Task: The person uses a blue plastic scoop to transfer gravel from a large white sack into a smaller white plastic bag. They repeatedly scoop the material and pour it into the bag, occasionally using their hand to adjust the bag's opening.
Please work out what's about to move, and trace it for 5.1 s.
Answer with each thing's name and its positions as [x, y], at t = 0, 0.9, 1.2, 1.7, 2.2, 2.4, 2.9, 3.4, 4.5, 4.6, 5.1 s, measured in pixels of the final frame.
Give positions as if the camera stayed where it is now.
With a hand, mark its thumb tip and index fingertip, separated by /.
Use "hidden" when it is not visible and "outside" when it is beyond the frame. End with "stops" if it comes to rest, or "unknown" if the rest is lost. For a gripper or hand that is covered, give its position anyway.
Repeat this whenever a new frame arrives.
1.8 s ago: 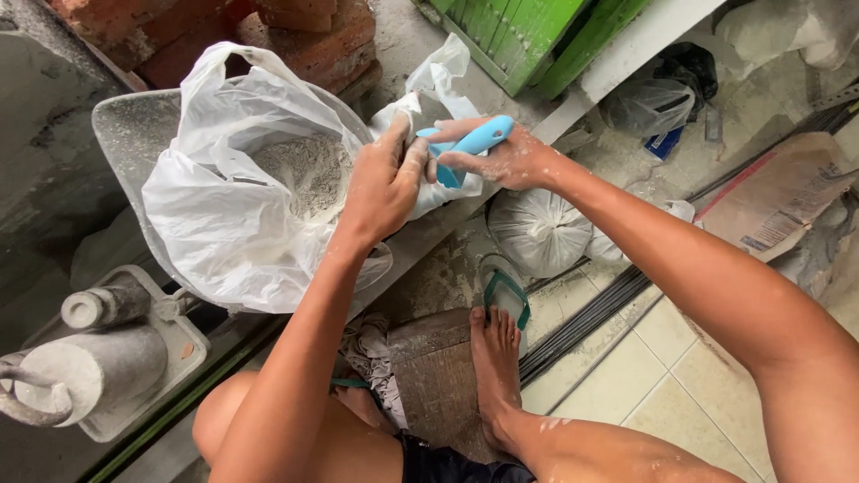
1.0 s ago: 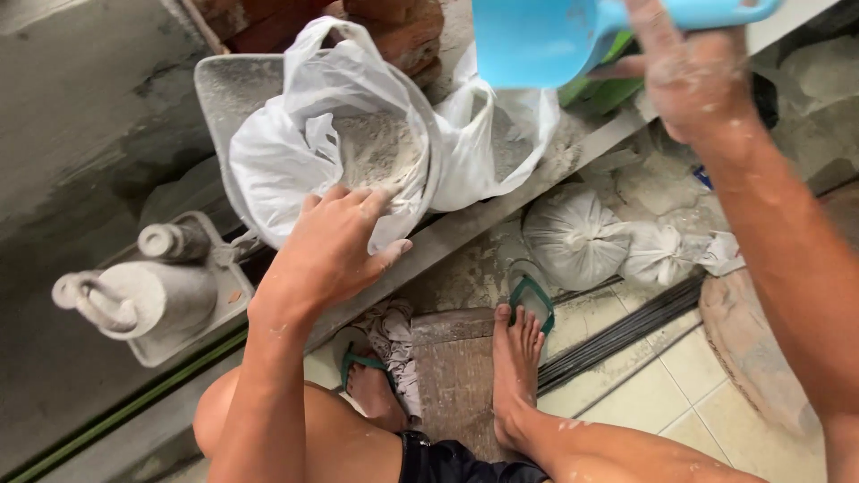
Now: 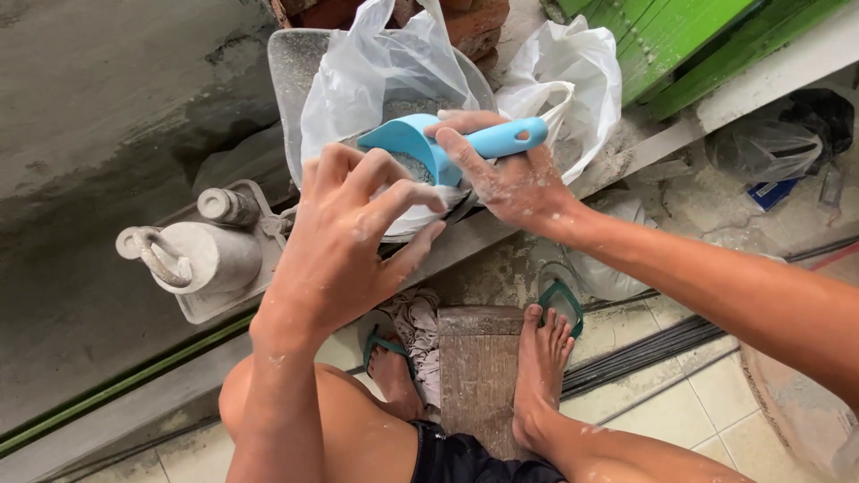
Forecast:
blue plastic scoop: [436, 145] [484, 94] [653, 45] [720, 97] [589, 128] [602, 108] [603, 41] [457, 128] [426, 129] [420, 115] [412, 132]
large white plastic sack: [383, 121] [385, 113] [385, 113] [385, 113] [385, 113] [385, 113] [395, 136] [386, 180] [375, 145] [380, 147] [387, 141]
small white plastic bag: [564, 94] [564, 94] [564, 94] [572, 100] [581, 113] [581, 117] [564, 117] stops
left hand: [439, 223]/[434, 205] [424, 134]/[431, 141] [467, 93]/[460, 91] [580, 123]/[554, 75] [536, 110]/[549, 111] [529, 127]/[534, 118] [409, 206]/[371, 131] [392, 225]/[394, 237] [309, 72]/[312, 102] [315, 74]/[312, 109] [329, 65]/[341, 78]
right hand: [441, 142]/[429, 138] [563, 66]/[523, 62] [788, 42]/[714, 39] [829, 93]/[770, 89] [602, 142]/[600, 115] [604, 133]/[604, 102] [691, 30]/[660, 24] [469, 157]/[441, 129] [438, 176]/[418, 148] [419, 162]/[403, 136] [431, 120]/[414, 111]

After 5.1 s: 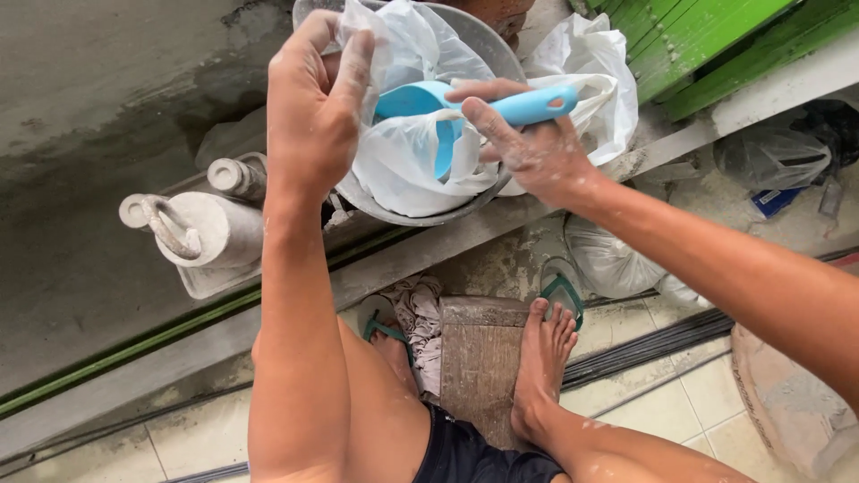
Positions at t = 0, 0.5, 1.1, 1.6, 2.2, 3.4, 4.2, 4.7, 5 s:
blue plastic scoop: [446, 113] [474, 103] [616, 46] [787, 75] [638, 108] [481, 110] [566, 57] [607, 78] [591, 86]
large white plastic sack: [416, 121] [408, 120] [428, 109] [428, 109] [428, 109] [409, 149] [427, 141] [431, 151] [428, 157]
small white plastic bag: [584, 87] [584, 87] [584, 87] [584, 87] [614, 113] [547, 160] stops
left hand: [371, 32]/[381, 48] [353, 61]/[363, 43] [342, 26]/outside [619, 145]/[628, 78] [577, 96]/[594, 54] [480, 244]/[479, 239] [415, 180]/[421, 123] [406, 191]/[406, 198] [424, 101]/[423, 105]
right hand: [468, 100]/[448, 91] [530, 79]/[501, 73] [739, 35]/[670, 28] outside/[857, 61] [653, 124]/[657, 99] [484, 169]/[464, 153] [632, 76]/[614, 26] [705, 110]/[687, 43] [691, 125]/[670, 57]

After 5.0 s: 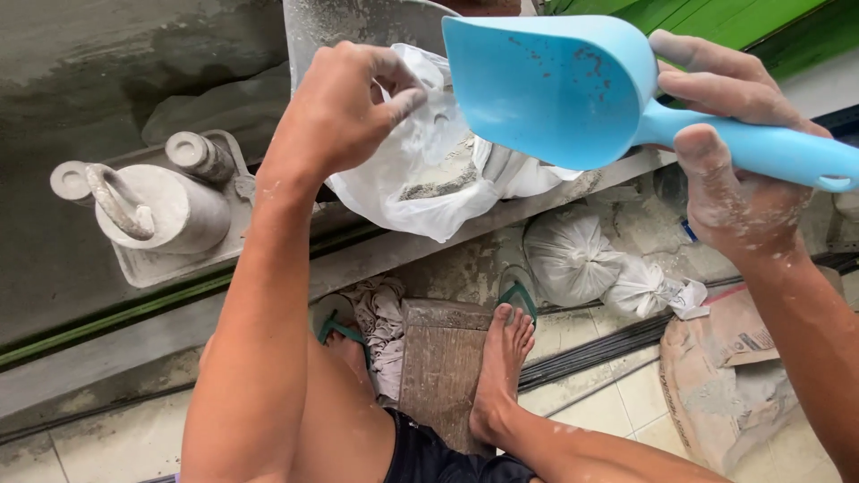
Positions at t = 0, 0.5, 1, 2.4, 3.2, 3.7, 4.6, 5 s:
blue plastic scoop: [597, 98] [499, 126] [470, 117] [522, 77] [713, 136] [604, 130] [612, 85] [563, 114]
large white plastic sack: [416, 154] [404, 130] [400, 119] [408, 117] [415, 97] [415, 97] [391, 143] [397, 129]
small white plastic bag: [526, 172] [526, 172] [526, 172] [526, 172] [593, 131] [582, 130] [601, 116] [601, 116]
left hand: [424, 95]/[421, 100] outside/[357, 3] outside outside [572, 146]/[556, 85] [547, 125]/[537, 119] [427, 240]/[408, 180] [432, 203]/[430, 168]
right hand: [686, 142]/[669, 80] [517, 174]/[501, 136] [471, 158]/[462, 149] [622, 66]/[576, 69] [804, 154]/[759, 144] [631, 138]/[626, 129] [707, 114]/[682, 59] [595, 164]/[578, 126]

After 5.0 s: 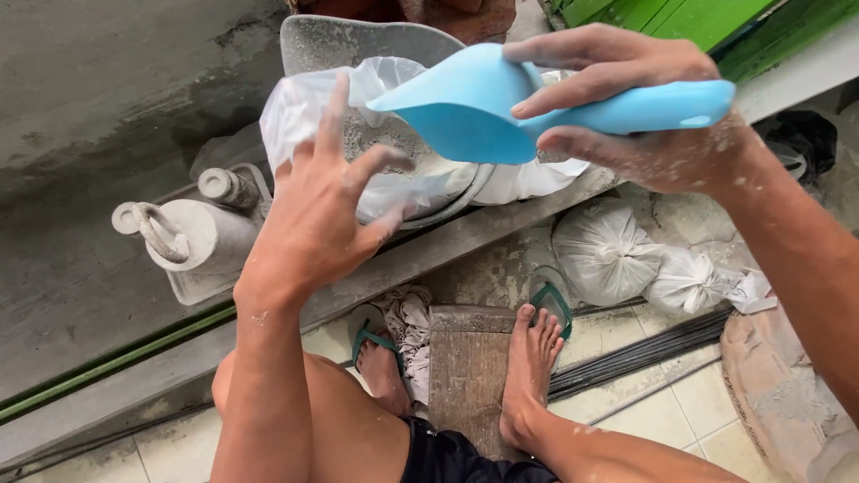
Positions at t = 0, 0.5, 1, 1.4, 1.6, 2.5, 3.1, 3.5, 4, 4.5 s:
blue plastic scoop: [503, 107] [449, 91] [455, 108] [465, 113] [424, 139] [419, 129] [449, 130] [570, 82] [736, 94] [623, 111]
large white plastic sack: [369, 141] [402, 121] [397, 121] [431, 116] [431, 116] [383, 147] [397, 152] [391, 119] stops
small white plastic bag: [530, 174] [530, 174] [530, 174] [530, 174] [530, 174] [530, 174] [530, 174] [530, 174] [591, 124] [582, 123]
left hand: [409, 206]/[405, 173] [419, 159]/[420, 118] [396, 232]/[408, 224] [413, 189]/[398, 150] [389, 155]/[321, 118] [304, 89]/[326, 150] [343, 94]/[356, 156] [358, 73]/[350, 97] [568, 128]/[549, 81] [533, 118]/[525, 116]
right hand: [543, 152]/[520, 117] [460, 149]/[440, 129] [452, 154]/[441, 139] [449, 127]/[451, 125] [429, 148]/[427, 142] [427, 159]/[427, 152] [493, 104]/[476, 118] [681, 78]/[633, 87] [844, 117]/[802, 98] [635, 137]/[635, 124]

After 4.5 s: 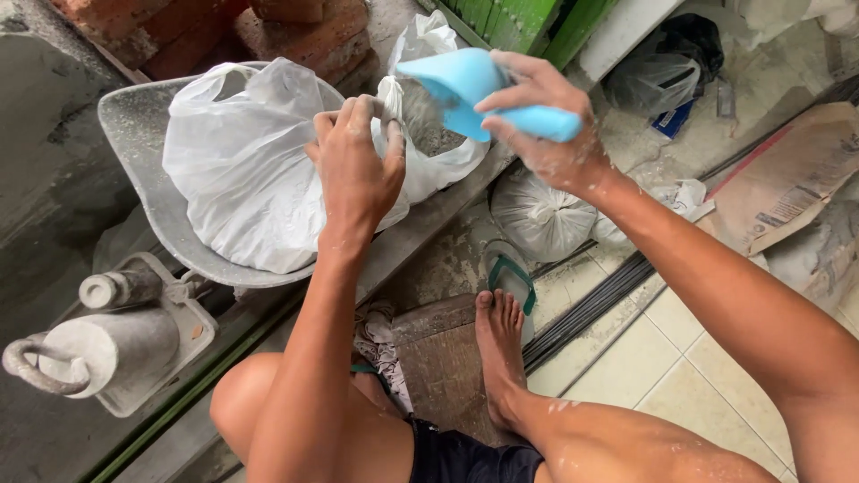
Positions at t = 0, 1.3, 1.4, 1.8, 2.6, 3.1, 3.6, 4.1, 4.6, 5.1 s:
blue plastic scoop: [470, 94] [285, 194] [283, 168] [286, 202] [301, 240] [264, 197] [289, 151] [283, 156] [284, 157] [303, 134]
large white plastic sack: [251, 164] [227, 207] [233, 205] [218, 235] [263, 213] [225, 207] [262, 197] [250, 207] [232, 217] [247, 192]
small white plastic bag: [432, 121] [408, 101] stops
left hand: [392, 124]/[385, 124] [142, 177]/[157, 201] [130, 206]/[150, 220] [122, 279]/[126, 290] [263, 139]/[261, 156] [163, 60]/[178, 92] [292, 257]/[258, 180] [246, 274]/[247, 267] [190, 214]/[203, 212] [181, 212]/[200, 206]
right hand: [492, 117]/[487, 104] [329, 229]/[302, 211] [322, 211]/[294, 191] [322, 243]/[289, 241] [344, 288]/[314, 288] [285, 246]/[263, 235] [302, 179]/[267, 162] [292, 185]/[270, 179] [269, 141]/[269, 140] [332, 98]/[317, 98]

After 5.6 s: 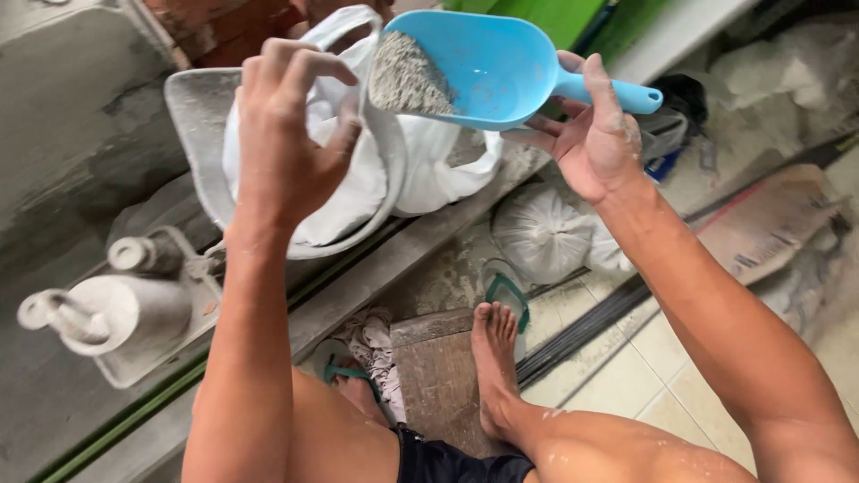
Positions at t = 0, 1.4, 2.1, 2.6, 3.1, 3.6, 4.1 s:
blue plastic scoop: [499, 72] [599, 80] [496, 93] [482, 19] [418, 48] [385, 103] [323, 60]
large white plastic sack: [322, 154] [322, 154] [322, 154] [299, 153] [292, 191] [294, 209] [292, 170]
small white plastic bag: [446, 158] [469, 127] [453, 137] [426, 159] stops
left hand: [347, 106]/[346, 80] [438, 120]/[427, 127] [426, 153]/[412, 101] [364, 208]/[340, 192] [268, 194]/[292, 212] [289, 216]/[259, 218] [281, 209]/[228, 180]
right hand: [592, 70]/[554, 62] [679, 85]/[646, 71] [509, 112]/[504, 80] [579, 21]/outside outside [432, 57]/[394, 51] [367, 114]/[340, 80]

